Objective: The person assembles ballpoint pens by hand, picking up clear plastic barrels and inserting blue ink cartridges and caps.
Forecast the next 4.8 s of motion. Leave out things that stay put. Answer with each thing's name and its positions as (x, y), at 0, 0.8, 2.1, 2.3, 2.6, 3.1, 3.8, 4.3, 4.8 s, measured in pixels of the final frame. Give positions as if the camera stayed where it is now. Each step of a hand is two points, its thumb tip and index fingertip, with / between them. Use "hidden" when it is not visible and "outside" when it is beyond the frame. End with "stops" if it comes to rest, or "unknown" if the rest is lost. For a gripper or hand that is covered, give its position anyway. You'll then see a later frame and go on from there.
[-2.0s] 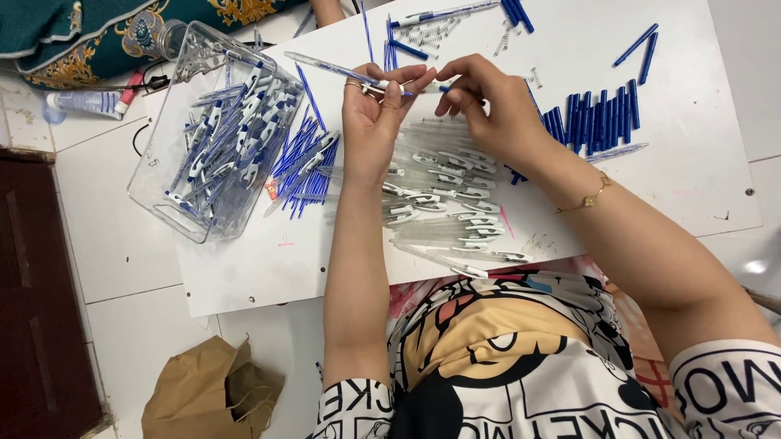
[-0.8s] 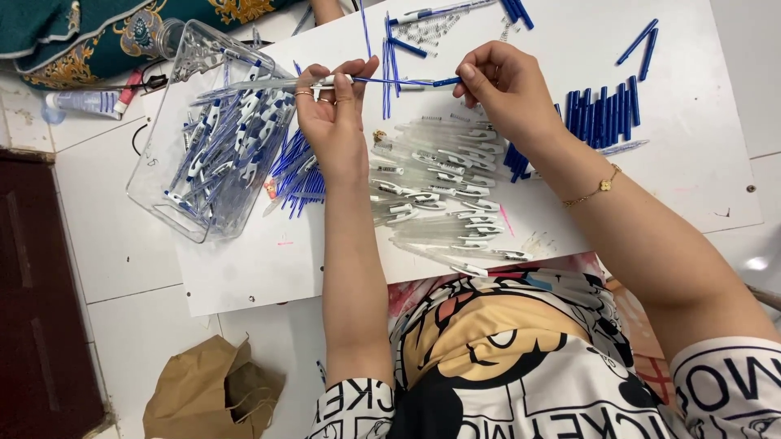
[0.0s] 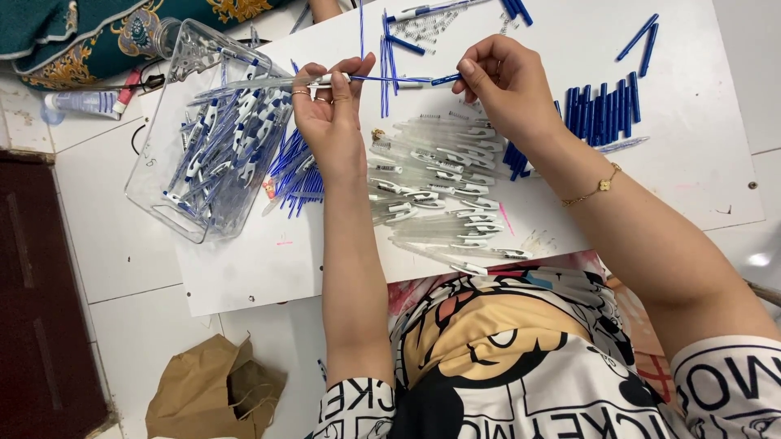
clear pen barrel with white clip: (271, 83) (271, 83) (356, 76) (351, 80) (397, 85) (365, 79) (379, 82) hidden hidden
blue pen cap: (448, 79) (444, 79) (430, 86) (429, 84) (460, 101) (431, 80) (443, 86) hidden hidden
blue ink refill: (378, 79) (377, 79) (353, 75) (349, 80) (394, 83) (363, 79) (375, 81) hidden hidden
left hand: (337, 74)/(325, 72) (342, 74)/(328, 72) (410, 82)/(409, 77) (403, 82)/(399, 75) (452, 99)/(451, 92) (417, 79)/(416, 73) (434, 88)/(434, 80) (244, 96)/(254, 83) (391, 78)/(361, 40)
right hand: (462, 63)/(462, 69) (456, 66)/(459, 71) (438, 100)/(455, 49) (498, 58)/(468, 19) (495, 100)/(465, 31) (440, 84)/(443, 79) (442, 86)/(451, 87) (477, 48)/(452, 86) (455, 67)/(446, 103)

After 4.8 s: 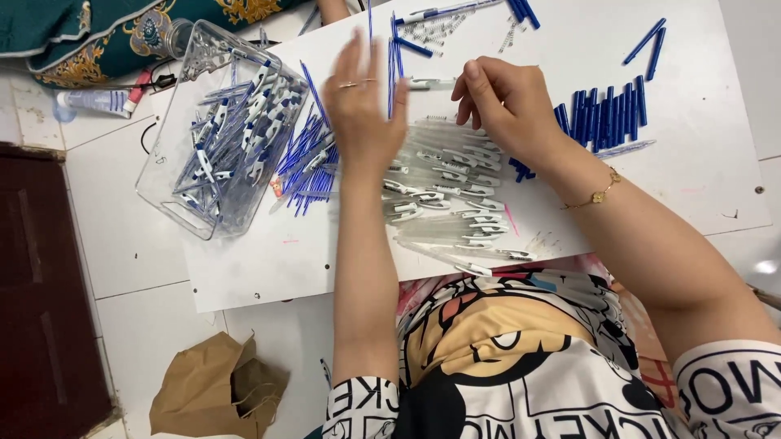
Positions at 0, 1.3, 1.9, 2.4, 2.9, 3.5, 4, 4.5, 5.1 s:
bunch of blue ink refills: (307, 165) (313, 147) (317, 144) (328, 133) (325, 141) (337, 147) (343, 165) (357, 156) (357, 156)
clear pen barrel with white clip: (310, 167) hidden (323, 138) (338, 137) (340, 135) (358, 120) stops
left hand: (401, 78)/(371, 40) (341, 137)/(304, 125) (323, 167)/(294, 144) (327, 155)/(314, 132) (327, 158)/(302, 149) (342, 166)/(318, 155) (310, 136)/(299, 138) (281, 129)/(283, 119) (331, 104)/(339, 98)
right hand: (465, 68)/(455, 104) (449, 95)/(462, 117) (444, 106)/(455, 117) (444, 113)/(454, 121) (444, 117)/(452, 123) (442, 119)/(449, 123) (442, 118)/(450, 124) (471, 82)/(477, 79) (459, 106)/(459, 95)

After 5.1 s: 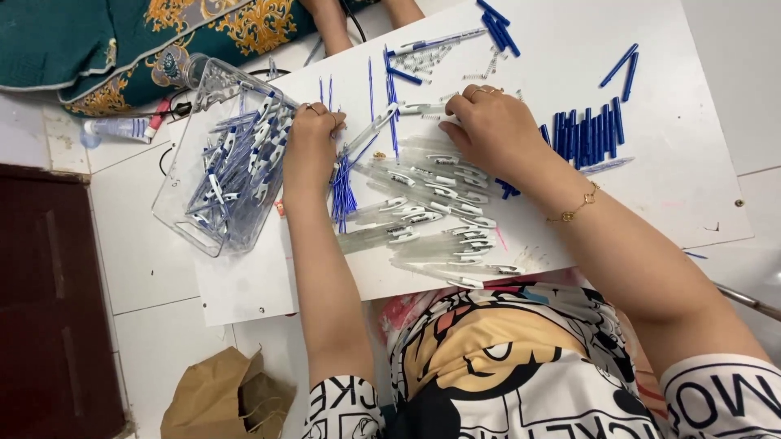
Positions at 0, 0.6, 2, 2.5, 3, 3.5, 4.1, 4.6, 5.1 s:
pile of blue pen caps: (583, 134) (583, 134) (583, 134) (583, 134) (583, 134) (583, 134) (585, 121) (595, 95) (568, 85)
left hand: (335, 124)/(342, 119) (345, 116)/(343, 120) (412, 101)/(409, 97) (405, 100)/(403, 97) stops
right hand: (454, 124)/(454, 113) (452, 125)/(453, 117) (547, 51)/(533, 44) (636, 13)/(625, 16) (567, 9)/(558, 6) (609, 65)/(650, 18) (560, 108)/(628, 40) (605, 49)/outside (582, 8)/outside

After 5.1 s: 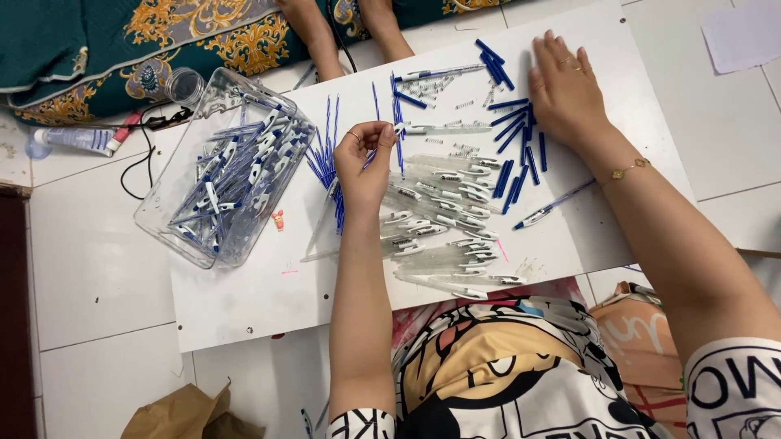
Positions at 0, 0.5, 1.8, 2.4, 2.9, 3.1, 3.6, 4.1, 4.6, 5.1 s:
blue ink refill: (372, 151) (373, 152) (376, 155) (385, 142) (395, 126) (393, 125) (393, 122) (394, 122) (393, 115) (384, 119)
pile of blue pen caps: (527, 124) (535, 111) (516, 99) stops
small metal spring: hidden hidden (412, 153) (447, 100) (432, 109) (430, 111) (426, 121) (415, 122) (402, 96) hidden
left hand: (390, 126)/(388, 124) (392, 124)/(390, 123) (406, 135)/(407, 134) (394, 130)/(399, 121) (384, 124)/(387, 115) (382, 126)/(386, 118) (381, 126)/(383, 118) (383, 126)/(385, 119) (393, 120)/(388, 114) (389, 119)/(385, 115)
right hand: (535, 66)/(537, 37) (554, 81)/(560, 45) (410, 151)/(403, 127) (454, 94)/(447, 102) (445, 104)/(435, 106) (443, 108)/(433, 106) (437, 117)/(428, 114) (429, 126)/(425, 115) (465, 17)/(455, 16) (499, 53)/(489, 39)

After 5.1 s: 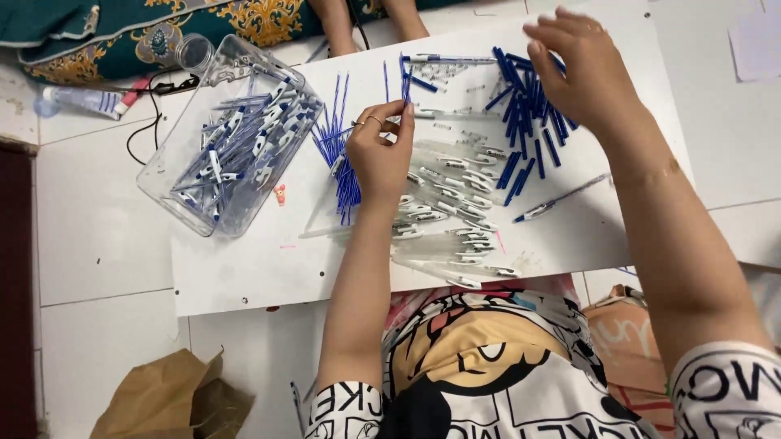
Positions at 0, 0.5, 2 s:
blue ink refill: (404, 107) (389, 99) (453, 146)
left hand: (409, 108)/(406, 103) (398, 105)/(396, 103) (452, 154)/(453, 141)
right hand: (530, 48)/(521, 33) (441, 167)/(445, 155) (471, 98)/(477, 109)

